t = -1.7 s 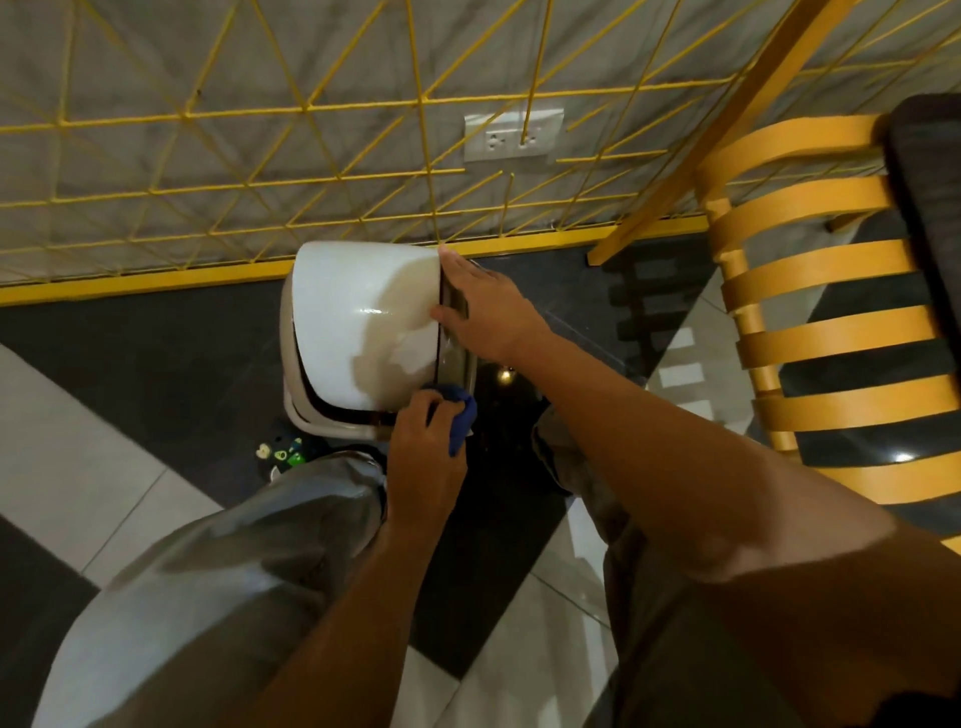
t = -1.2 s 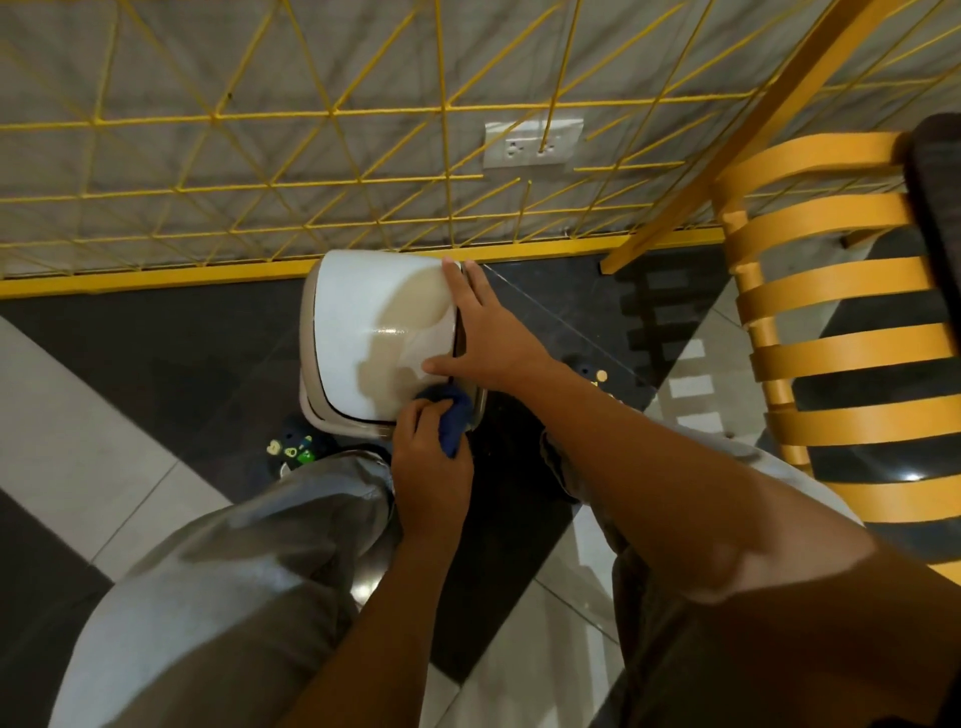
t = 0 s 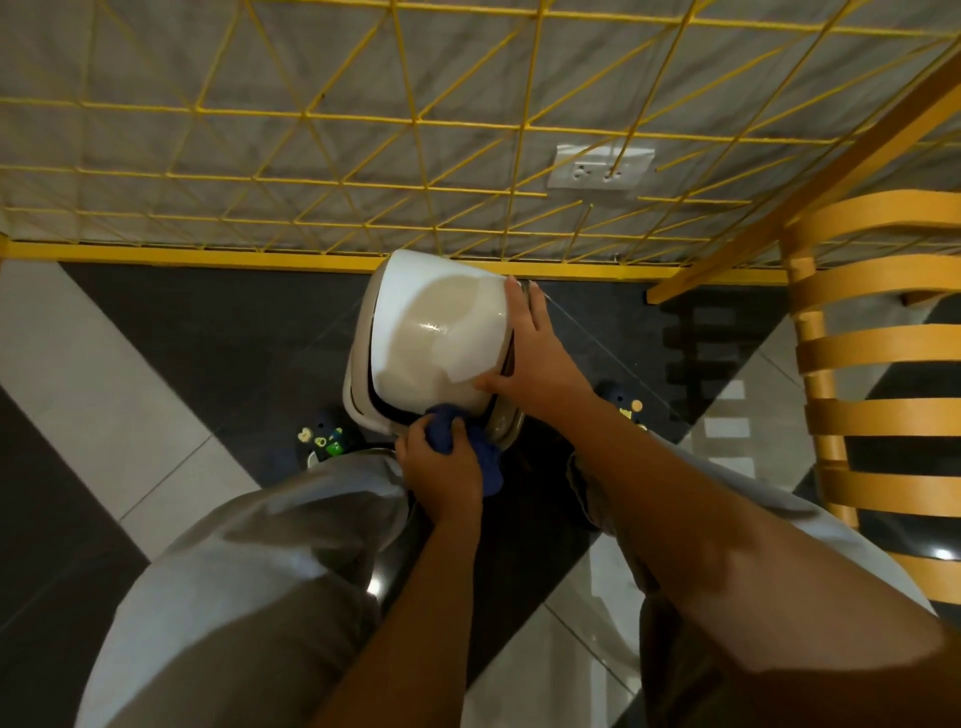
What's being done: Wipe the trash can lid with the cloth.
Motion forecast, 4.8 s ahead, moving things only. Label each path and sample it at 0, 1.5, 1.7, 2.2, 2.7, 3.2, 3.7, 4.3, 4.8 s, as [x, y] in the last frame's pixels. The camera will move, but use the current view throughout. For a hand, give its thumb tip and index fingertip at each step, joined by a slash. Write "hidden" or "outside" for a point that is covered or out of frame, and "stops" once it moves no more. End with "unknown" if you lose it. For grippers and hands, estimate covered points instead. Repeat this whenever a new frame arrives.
small beige trash can with white swing lid: [435, 345] [436, 346] [434, 348] [432, 353] [445, 351] [499, 336] [491, 334] [498, 331] [498, 332]
blue cloth: [466, 443] [434, 406] [443, 423] [439, 306] [375, 304] [430, 356] [396, 337] [427, 375] [436, 394]
left hand: [453, 418]/[438, 418] [412, 396]/[414, 406] [422, 411]/[419, 400] [477, 339]/[466, 292] [361, 279]/[360, 262] [409, 335]/[415, 328] [378, 320]/[376, 302] [420, 349]/[424, 329] [427, 376]/[432, 355]
right hand: [475, 378]/[512, 273] [475, 377]/[513, 276] [473, 381]/[513, 274] [476, 371]/[518, 275] [483, 379]/[521, 272] [511, 307]/[555, 238] [421, 295]/[440, 225] [433, 298]/[429, 245] [443, 287]/[430, 241]

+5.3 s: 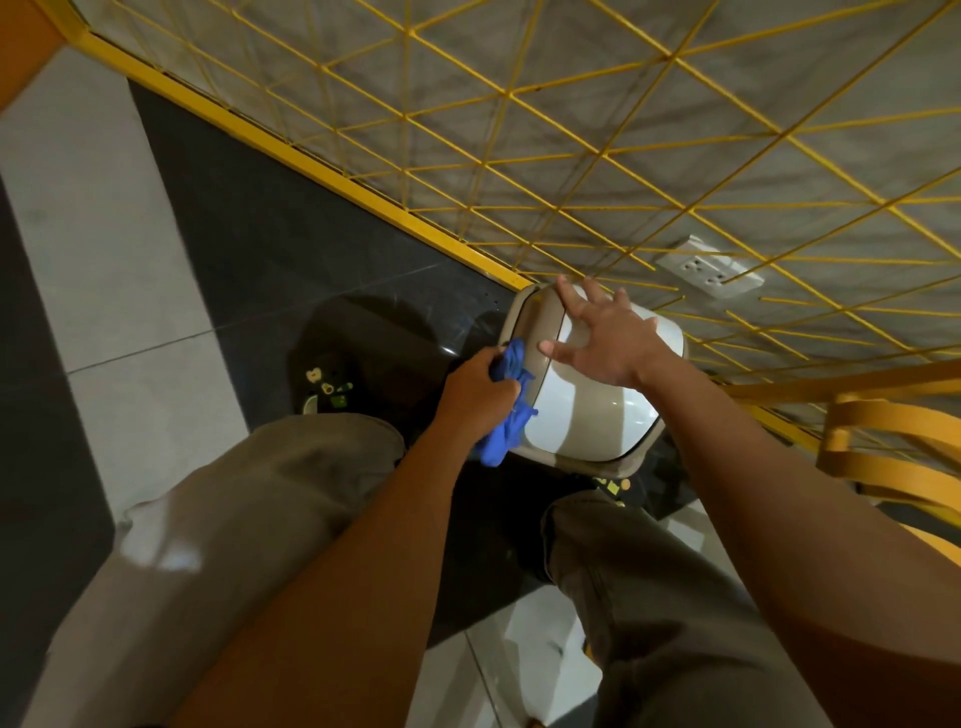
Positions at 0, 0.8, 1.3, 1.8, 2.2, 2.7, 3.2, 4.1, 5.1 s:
blue cloth: [508, 402] [512, 324] [507, 404] [535, 454] [510, 409] [517, 444] [556, 466] [503, 384] [501, 370]
left hand: [511, 382]/[516, 358] [527, 304]/[541, 280] [513, 382]/[521, 356] [531, 438]/[501, 407] [510, 370]/[514, 381] [509, 418]/[516, 404] [550, 448]/[512, 418] [520, 350]/[527, 342] [522, 333]/[528, 338]

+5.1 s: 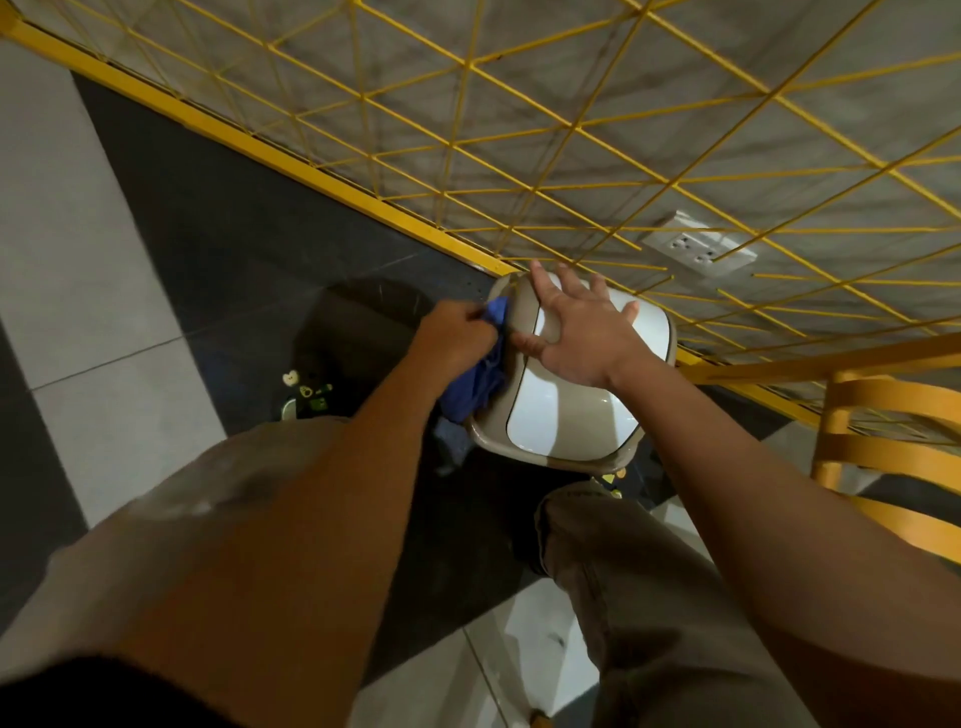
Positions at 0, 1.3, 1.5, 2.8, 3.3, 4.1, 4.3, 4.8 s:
blue cloth: [478, 368] [487, 400] [495, 452] [572, 472] [690, 522] [616, 527] [552, 537] [552, 503]
left hand: [498, 327]/[506, 332] [491, 364]/[507, 360] [492, 409]/[499, 408] [569, 444]/[556, 394] [724, 455]/[747, 456] [597, 443]/[626, 383] [592, 444]/[625, 377] [615, 440]/[659, 338]
right hand: [513, 330]/[534, 251] [512, 330]/[535, 253] [513, 332]/[536, 253] [676, 333]/[660, 303] [699, 453]/[679, 445] [635, 497]/[631, 494] [579, 508]/[567, 505] [585, 483]/[582, 475]

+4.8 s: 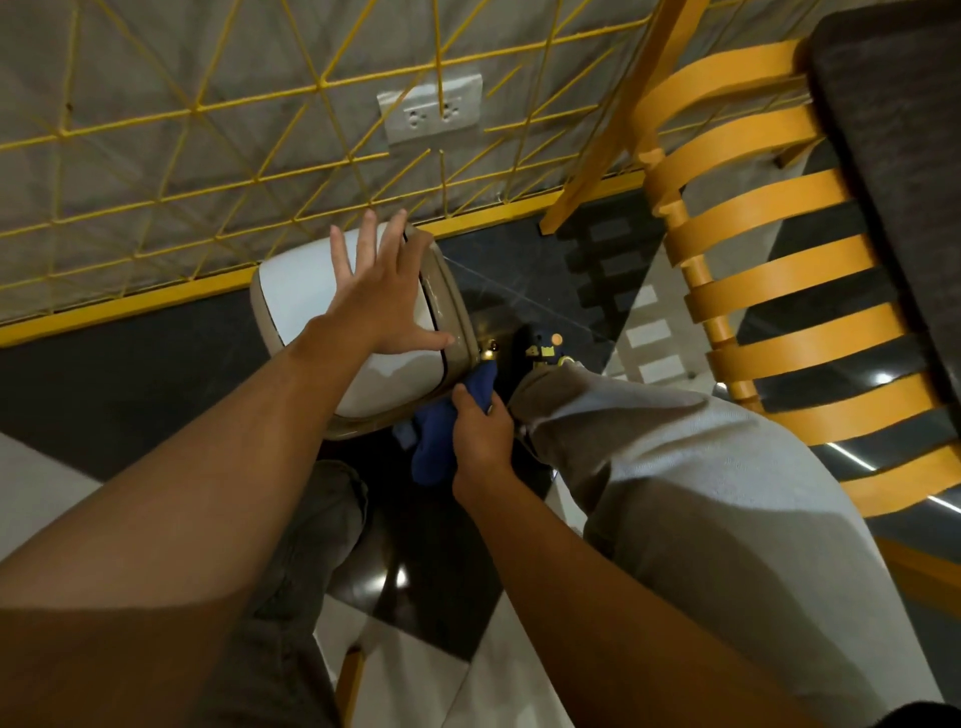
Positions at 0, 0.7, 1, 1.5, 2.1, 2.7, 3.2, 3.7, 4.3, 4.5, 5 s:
small beige trash can with white swing lid: [365, 330] [361, 332] [361, 332] [356, 335] [349, 337] [346, 339] [332, 355] stops
blue cloth: [447, 425] [490, 397] [510, 389] [466, 398] [496, 413] [509, 393] [475, 417] [464, 441] [465, 400] [467, 368] [472, 400]
left hand: [454, 338]/[425, 226] [453, 338]/[430, 231] [452, 339]/[429, 232] [445, 349]/[428, 242] [429, 366]/[428, 256] [430, 365]/[425, 255] [418, 388]/[399, 292] [409, 391]/[400, 294] [408, 384]/[406, 285] [412, 384]/[409, 281] [413, 387]/[403, 275]
right hand: [456, 390]/[464, 382] [452, 434]/[460, 397] [476, 402]/[477, 379] [450, 434]/[457, 393] [453, 452]/[449, 409] [465, 423]/[453, 388] [463, 373]/[461, 384] [443, 403]/[449, 403] [442, 363]/[446, 369] [437, 331]/[442, 338] [441, 363]/[448, 368]

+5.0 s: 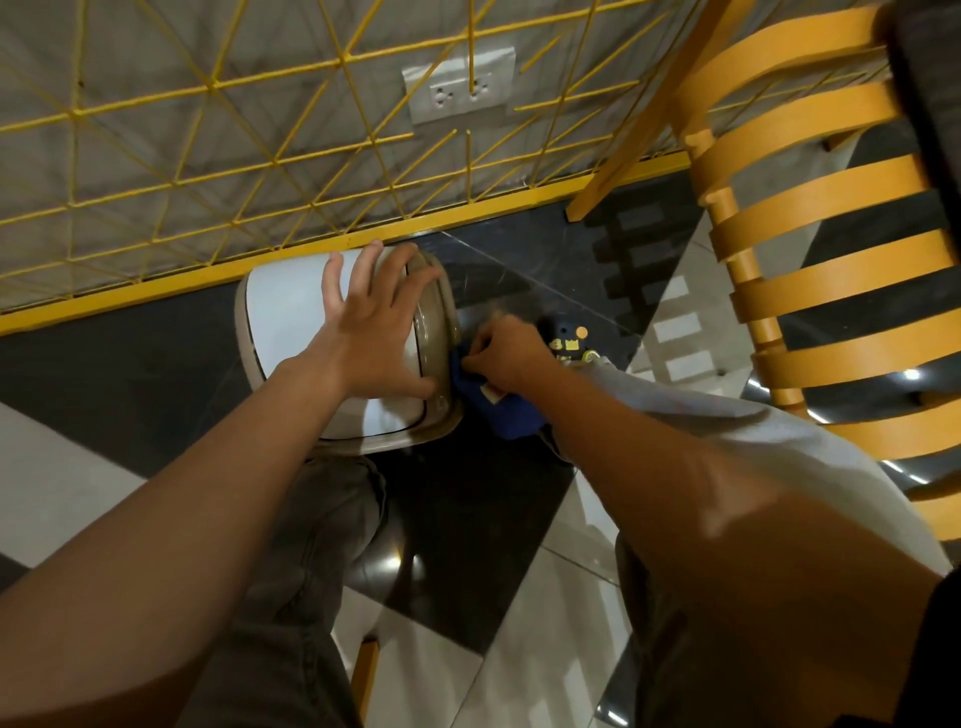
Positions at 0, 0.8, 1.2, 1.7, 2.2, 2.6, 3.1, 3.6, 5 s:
small beige trash can with white swing lid: [348, 350] [348, 350] [346, 350] [349, 350] [348, 350] [347, 350] [354, 355] [352, 382] [313, 350]
blue cloth: [497, 398] [480, 326] [487, 422] [451, 472] [476, 447] [486, 371] [485, 355] [480, 444] [466, 403]
left hand: [438, 385]/[429, 266] [436, 384]/[429, 261] [438, 374]/[430, 254] [440, 376]/[431, 256] [438, 377]/[434, 258] [436, 380]/[434, 259] [443, 396]/[455, 284] [463, 370]/[390, 299] [394, 425]/[369, 294]
right hand: [466, 359]/[472, 363] [454, 284]/[462, 288] [466, 374]/[470, 383] [455, 418]/[459, 430] [462, 401]/[467, 405] [458, 329]/[461, 335] [466, 311]/[473, 319] [469, 381]/[479, 391] [474, 351]/[458, 358]

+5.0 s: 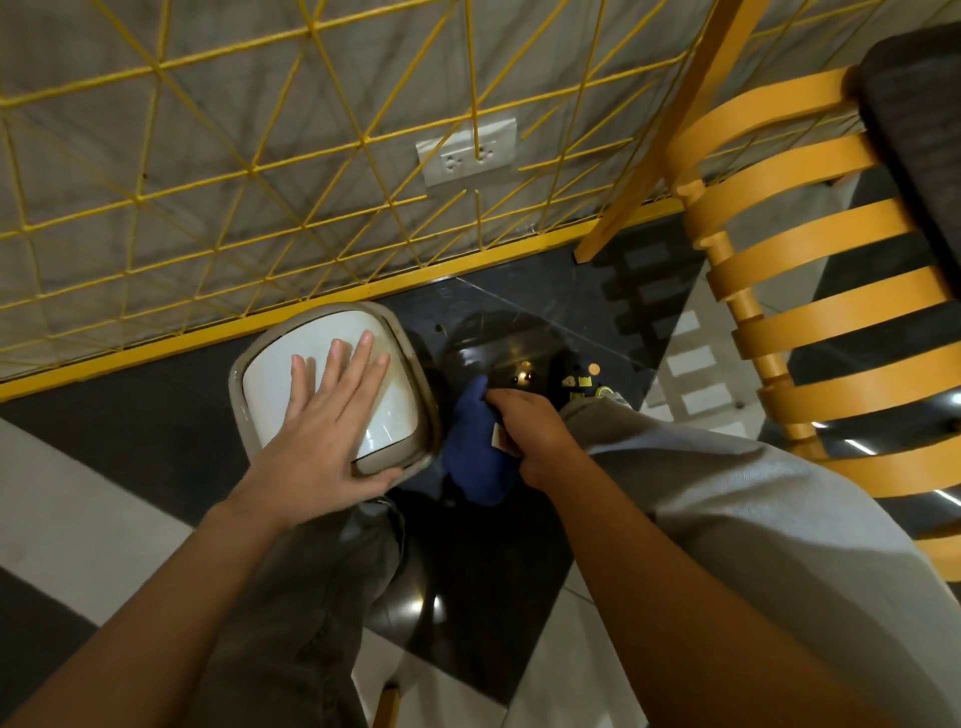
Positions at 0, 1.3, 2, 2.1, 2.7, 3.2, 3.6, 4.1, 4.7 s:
small beige trash can with white swing lid: [335, 398] [332, 402] [328, 406] [327, 407] [319, 409] stops
blue cloth: [479, 443] [385, 344] [380, 328] [359, 316] [403, 375] [434, 428] [418, 369] [408, 353] [401, 333]
left hand: [409, 466]/[385, 345] [336, 381]/[304, 339] [337, 380]/[303, 341] [338, 379]/[303, 340] [337, 379]/[301, 341] [340, 379]/[303, 342] [339, 379]/[304, 341] stops
right hand: [485, 393]/[471, 399] [371, 341]/[406, 310] [375, 328]/[393, 298] [343, 312]/[373, 288] [382, 368]/[402, 356] [422, 422]/[433, 401] [404, 363]/[419, 350] [392, 336]/[401, 340] [385, 317]/[396, 320]

